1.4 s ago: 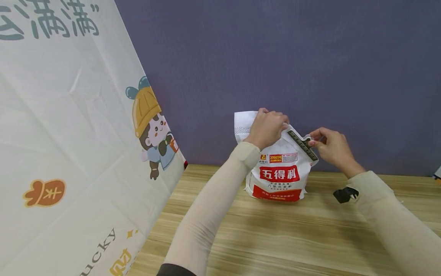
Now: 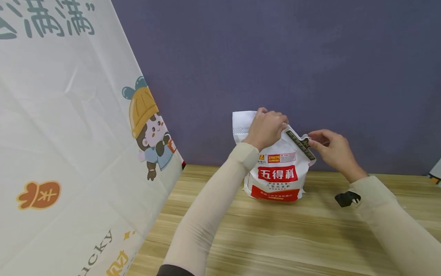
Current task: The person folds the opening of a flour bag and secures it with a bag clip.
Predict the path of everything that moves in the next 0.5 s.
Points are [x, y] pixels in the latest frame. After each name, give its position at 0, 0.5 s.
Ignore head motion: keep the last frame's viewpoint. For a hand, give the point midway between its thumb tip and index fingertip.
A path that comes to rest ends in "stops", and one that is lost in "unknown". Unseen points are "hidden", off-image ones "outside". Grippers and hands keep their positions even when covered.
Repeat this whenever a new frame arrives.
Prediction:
right hand: [313, 138] [322, 139]

